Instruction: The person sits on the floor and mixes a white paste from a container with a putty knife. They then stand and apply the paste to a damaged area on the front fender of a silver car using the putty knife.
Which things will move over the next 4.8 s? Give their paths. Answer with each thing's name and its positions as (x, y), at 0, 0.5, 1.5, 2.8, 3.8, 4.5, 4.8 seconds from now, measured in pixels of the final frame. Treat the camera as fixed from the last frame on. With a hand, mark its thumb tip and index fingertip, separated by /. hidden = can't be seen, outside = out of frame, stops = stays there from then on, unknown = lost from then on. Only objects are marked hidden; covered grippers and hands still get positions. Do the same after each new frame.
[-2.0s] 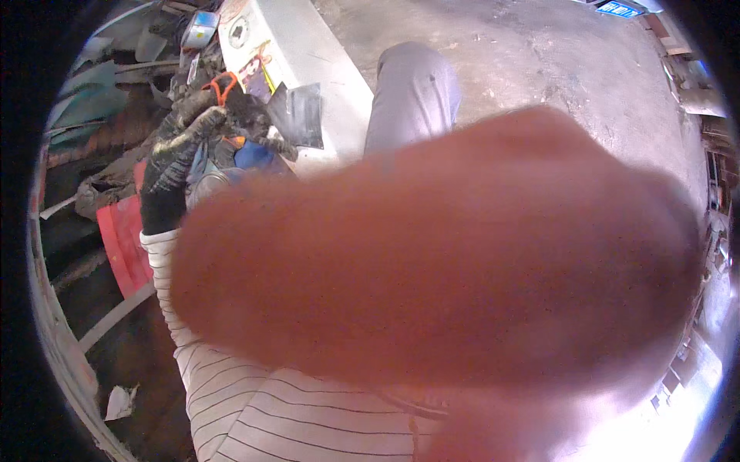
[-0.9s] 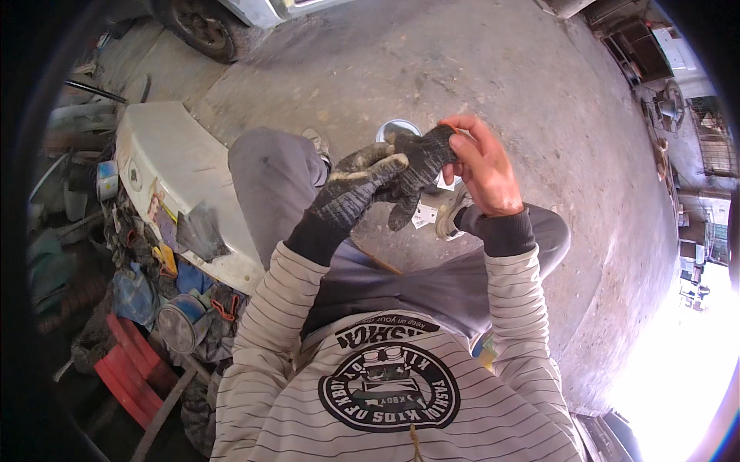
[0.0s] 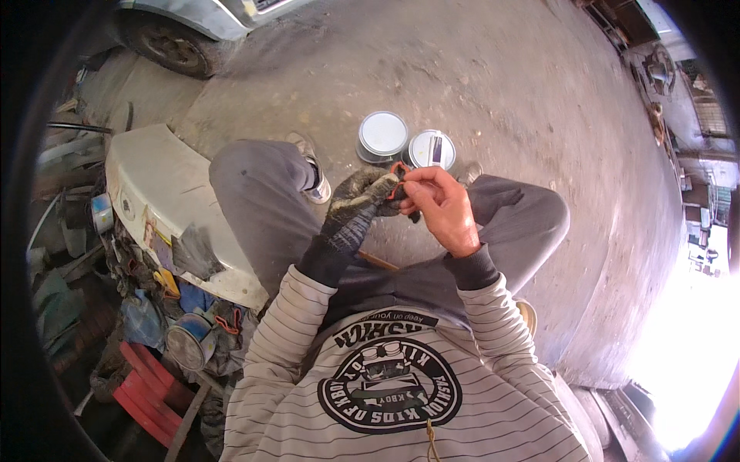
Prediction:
left hand: (387, 179)/(393, 177) (396, 206)/(397, 193) (427, 246)/(425, 235) (431, 265)/(423, 257) (381, 180)/(379, 173) (382, 197)/(393, 178) (385, 194)/(384, 184)
right hand: (408, 188)/(406, 183) (419, 196)/(417, 184) (410, 182)/(395, 173) (368, 182)/(375, 144) (353, 197)/(354, 162) (354, 204)/(355, 177) (366, 169)/(367, 147)

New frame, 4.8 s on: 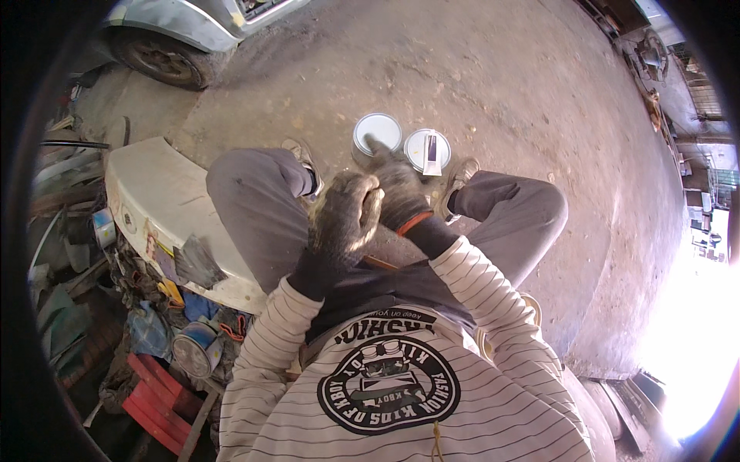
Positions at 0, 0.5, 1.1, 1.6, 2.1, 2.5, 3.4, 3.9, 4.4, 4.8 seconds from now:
flat metal putty scraper: (201, 261) (201, 261) (201, 261) (205, 257) (208, 253) (175, 272) (470, 159) (464, 194) (465, 199) (454, 192)
flat metal putty scraper: (183, 264) (183, 264) (183, 264) (183, 264) (197, 256) (207, 280) (404, 203) (433, 191) (421, 208) (424, 204)
left hand: (379, 196)/(376, 186) (412, 215)/(403, 204) (413, 248)/(411, 232) (223, 246)/(207, 243) (212, 263)/(186, 259) (197, 275)/(182, 259) (365, 184)/(377, 160) (420, 155)/(415, 166) (416, 188)/(419, 186) (401, 179)/(433, 191)
right hand: (360, 172)/(360, 150) (439, 117)/(407, 107) (398, 135)/(391, 133) (454, 136)/(448, 145) (362, 147)/(365, 171) (326, 203)/(321, 200) (471, 163)/(473, 146) (460, 223)/(458, 201) (464, 201)/(459, 194) (443, 194)/(443, 188)

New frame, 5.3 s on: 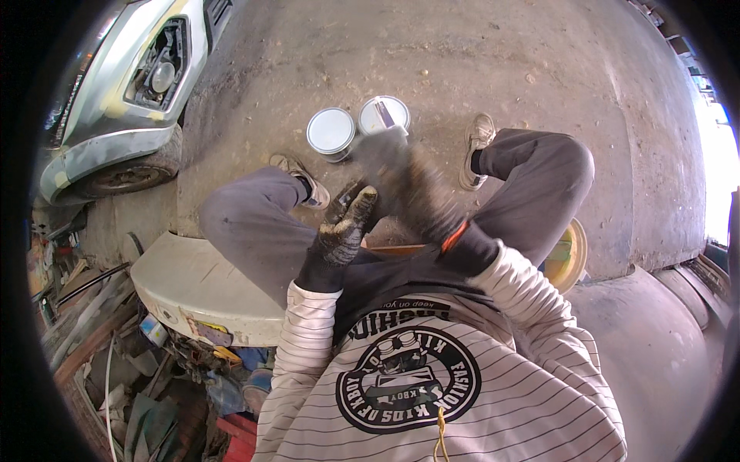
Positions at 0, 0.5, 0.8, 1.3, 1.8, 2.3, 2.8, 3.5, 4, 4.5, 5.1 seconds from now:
flat metal putty scraper: (382, 162) (367, 182) (398, 157) (387, 176) (390, 174) (410, 159) (415, 116) (382, 148) (389, 138) (355, 160) (314, 142)
flat metal putty scraper: (376, 201) (372, 216) (360, 217) (343, 192) (348, 194) (369, 211) (340, 180) (351, 202) (330, 175) (368, 252) (353, 219)
left hand: (363, 218)/(374, 188) (379, 227)/(389, 209) (388, 238)/(391, 201) (318, 173)/(359, 161) (350, 203)/(348, 173) (369, 196)/(365, 162) (372, 187)/(367, 152) (358, 196)/(362, 171) (355, 189)/(340, 158) (355, 231)/(368, 204) (332, 187)/(333, 158)
right hand: (389, 160)/(384, 137) (375, 228)/(380, 159) (387, 186)/(397, 147) (389, 183)/(382, 164) (390, 187)/(392, 149) (409, 168)/(408, 147) (400, 148)/(401, 119) (382, 159)/(381, 127) (383, 142)/(397, 118) (371, 161)/(364, 133) (356, 196)/(368, 137)

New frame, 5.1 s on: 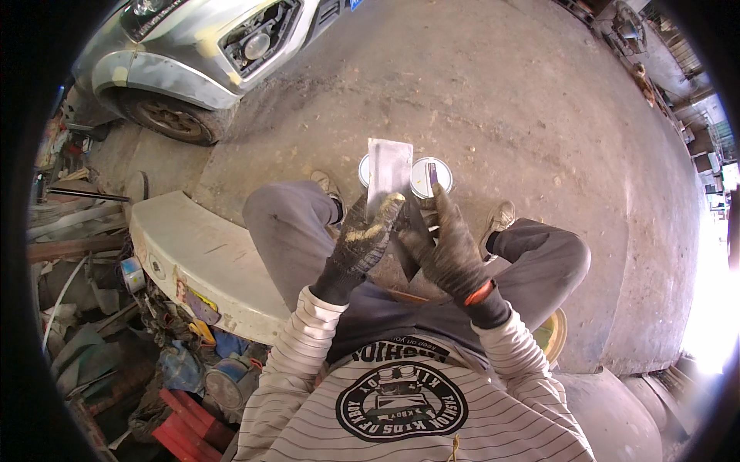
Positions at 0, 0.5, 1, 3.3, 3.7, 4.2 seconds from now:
flat metal putty scraper: (390, 177) (383, 196) (392, 231) (388, 225) (392, 224) (397, 216)
flat metal putty scraper: (407, 252) (445, 203) (420, 191) (437, 192) (417, 198) (434, 186)
left hand: (389, 220)/(400, 196) (384, 220)/(383, 197) (391, 248)/(398, 220) (389, 262)/(390, 231) (376, 247)/(405, 223) (376, 248)/(400, 223)
right hand: (407, 235)/(433, 191) (448, 229)/(445, 203) (422, 213)/(426, 189) (425, 205)/(436, 188) (418, 217)/(425, 196) (430, 202)/(437, 179)

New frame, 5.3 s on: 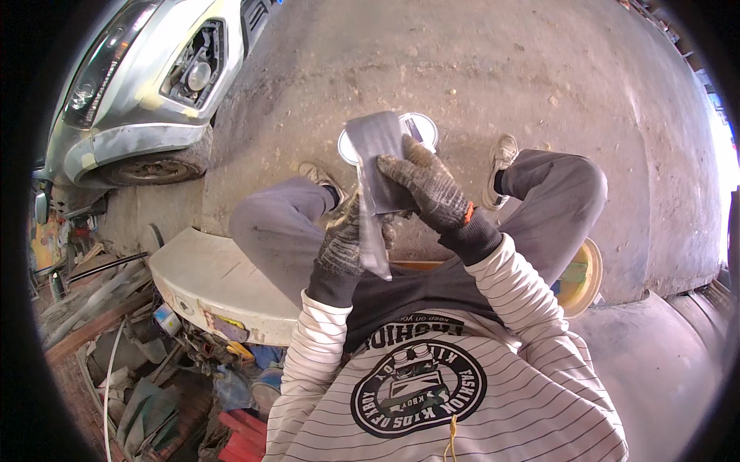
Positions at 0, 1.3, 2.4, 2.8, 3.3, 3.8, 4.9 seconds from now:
flat metal putty scraper: (373, 237) (375, 190) (376, 189) (379, 196) (400, 212) (403, 216) (410, 234)
flat metal putty scraper: (379, 157) (415, 128) (411, 132) (423, 132) (412, 138) (404, 143) (398, 146)
left hand: (379, 215)/(369, 178) (378, 208)/(374, 181) (368, 221)/(371, 184) (373, 223)/(352, 180) (398, 200)/(387, 163) (395, 212)/(395, 187) (379, 226)/(405, 197)
right hand: (389, 169)/(385, 154) (397, 156)/(405, 135) (407, 160)/(414, 137) (419, 141)/(422, 137) (411, 154)/(415, 141) (411, 156)/(415, 133) (401, 168)/(403, 135)

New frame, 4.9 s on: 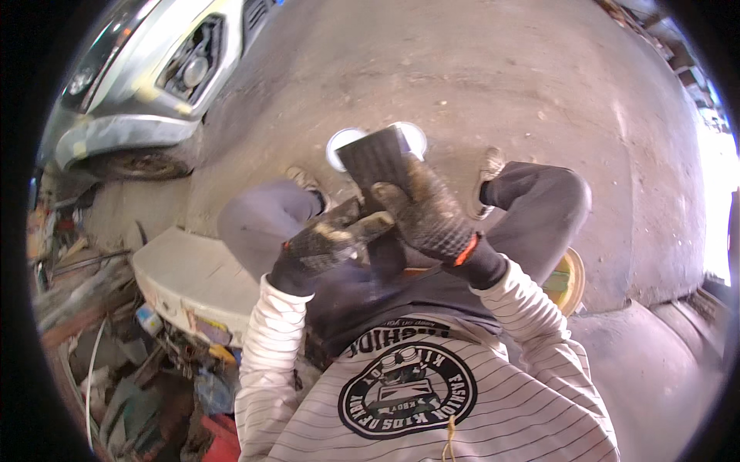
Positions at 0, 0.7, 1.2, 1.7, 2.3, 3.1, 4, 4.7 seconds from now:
flat metal putty scraper: (385, 252) (332, 219) (317, 230) (322, 202) (334, 206) (322, 220) (326, 225) (331, 220)
flat metal putty scraper: (376, 165) (356, 171) (320, 190) (366, 177) (374, 151) (338, 186) (339, 169) (360, 153)
left hand: (355, 243)/(381, 216) (322, 234)/(318, 201) (306, 239)/(309, 216) (310, 213)/(301, 198) (328, 222)/(319, 191) (308, 233)/(310, 201) (309, 232)/(315, 202) (324, 206)/(329, 194)
right hand: (378, 188)/(382, 155) (343, 202)/(343, 177) (333, 233)/(334, 213) (348, 200)/(342, 176) (368, 169)/(378, 148) (350, 194)/(359, 166) (343, 186)/(357, 161) (355, 176)/(369, 152)

